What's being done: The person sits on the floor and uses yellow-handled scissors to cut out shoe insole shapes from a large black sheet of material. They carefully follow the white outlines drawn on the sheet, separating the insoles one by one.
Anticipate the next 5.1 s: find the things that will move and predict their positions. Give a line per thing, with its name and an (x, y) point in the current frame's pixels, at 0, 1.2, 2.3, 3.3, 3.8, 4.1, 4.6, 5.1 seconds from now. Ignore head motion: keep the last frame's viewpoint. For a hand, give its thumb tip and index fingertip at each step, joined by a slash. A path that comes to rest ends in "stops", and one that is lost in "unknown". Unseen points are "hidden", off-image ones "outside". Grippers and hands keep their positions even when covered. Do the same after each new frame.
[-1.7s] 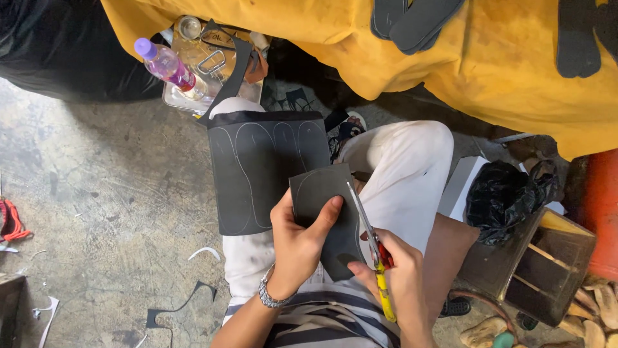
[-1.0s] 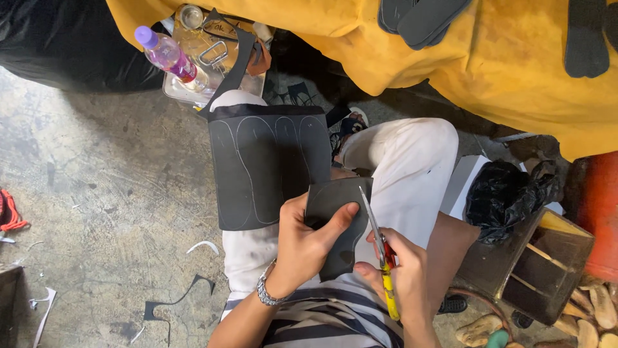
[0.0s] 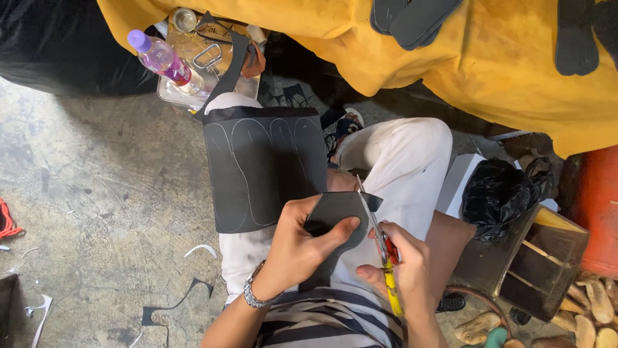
yellow-handled scissors: (382, 251) (384, 250) (375, 256) (375, 259) stops
black insole piece: (333, 232) (309, 232) (272, 268) (233, 221) (234, 227) (232, 218) (237, 197) (252, 175)
left hand: (357, 220)/(338, 234) (332, 235)/(340, 216) (334, 229)/(345, 251) (331, 224)/(331, 242) (339, 238)/(334, 233) (333, 241)/(336, 230) (335, 230)/(321, 248) (333, 231)/(321, 236)
right hand: (360, 270)/(372, 240) (359, 270)/(375, 239) (352, 275)/(366, 249) (353, 280)/(367, 257) (352, 281)/(366, 255) (354, 286)/(364, 257) (353, 282)/(369, 258) (353, 280)/(368, 251)

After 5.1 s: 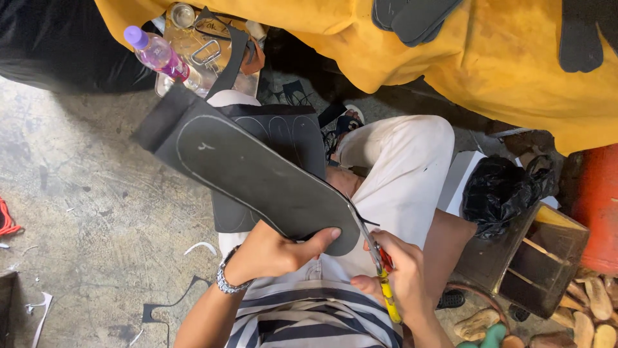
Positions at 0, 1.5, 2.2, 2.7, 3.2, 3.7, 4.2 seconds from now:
black insole piece: (251, 174) (293, 179) (292, 172) (304, 179) (314, 184) (320, 190) (328, 187)
left hand: (334, 231)/(322, 235) (332, 206)/(282, 232) (334, 205)/(290, 228) (343, 214)/(305, 235) (348, 217)/(322, 236) (352, 225)/(352, 228) (334, 181)/(331, 190)
right hand: (354, 280)/(369, 250) (352, 275)/(372, 242) (349, 271)/(374, 244) (351, 263)/(372, 237) (347, 269)/(369, 234) (351, 264)/(374, 242) (354, 268)/(377, 237)

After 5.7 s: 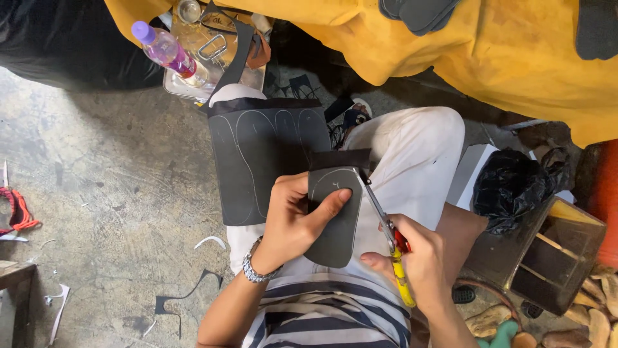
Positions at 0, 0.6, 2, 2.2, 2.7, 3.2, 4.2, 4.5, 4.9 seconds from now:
yellow-handled scissors: (391, 240) (392, 243) (376, 245) (376, 246) (375, 245) (377, 246) (383, 248) stops
black insole piece: (334, 210) (326, 215) (269, 232) (264, 237) (261, 235) (259, 218) (244, 193) (248, 175) (255, 157)
left hand: (348, 191)/(327, 210) (346, 202)/(328, 216) (328, 195)/(347, 224) (330, 201)/(343, 227) (336, 204)/(341, 233) (338, 205)/(343, 221) (343, 208)/(338, 213) (345, 207)/(346, 208) (342, 208)/(333, 217)
right hand: (363, 259)/(385, 233) (362, 262)/(385, 236) (351, 261)/(373, 239) (354, 270)/(368, 240) (353, 269)/(367, 241) (352, 267)/(368, 241) (358, 267)/(376, 244) stops

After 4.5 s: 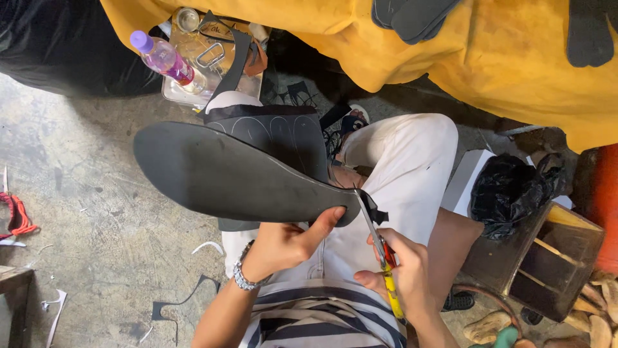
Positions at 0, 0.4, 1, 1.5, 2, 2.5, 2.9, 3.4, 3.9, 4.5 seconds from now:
yellow-handled scissors: (381, 255) (378, 257) (377, 260) (375, 261) (377, 260) (379, 258) (378, 259) (375, 258) (373, 259) (369, 260)
black insole piece: (243, 182) (250, 164) (265, 151) (272, 145) (283, 156) (289, 149) (294, 172) (300, 176) stops
left hand: (340, 214)/(341, 215) (336, 214)/(327, 224) (332, 218)/(323, 224) (325, 217)/(332, 206) (334, 228)/(342, 213) (320, 195)/(297, 217) (326, 201)/(300, 227) (332, 205)/(318, 218) (332, 205)/(298, 229) (335, 208)/(299, 232)
right hand: (355, 276)/(371, 249) (354, 277)/(370, 252) (353, 278)/(370, 254) (350, 278)/(372, 260) (348, 275)/(369, 253) (349, 273)/(376, 255) (349, 272)/(370, 250) (340, 270)/(372, 257) (343, 270)/(369, 255) (333, 265)/(357, 245)

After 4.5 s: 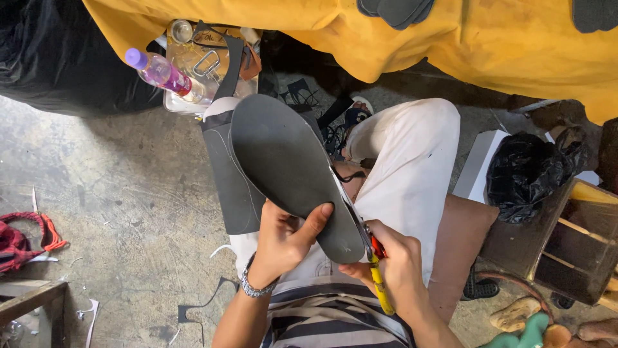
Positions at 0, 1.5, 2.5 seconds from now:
yellow-handled scissors: (371, 254) (378, 244) (386, 231)
black insole piece: (295, 176) (316, 176) (330, 179)
left hand: (329, 205)/(295, 232) (335, 178)/(303, 207) (346, 190)/(310, 212)
right hand: (335, 261)/(359, 240) (345, 252)/(372, 232) (351, 249)/(382, 224)

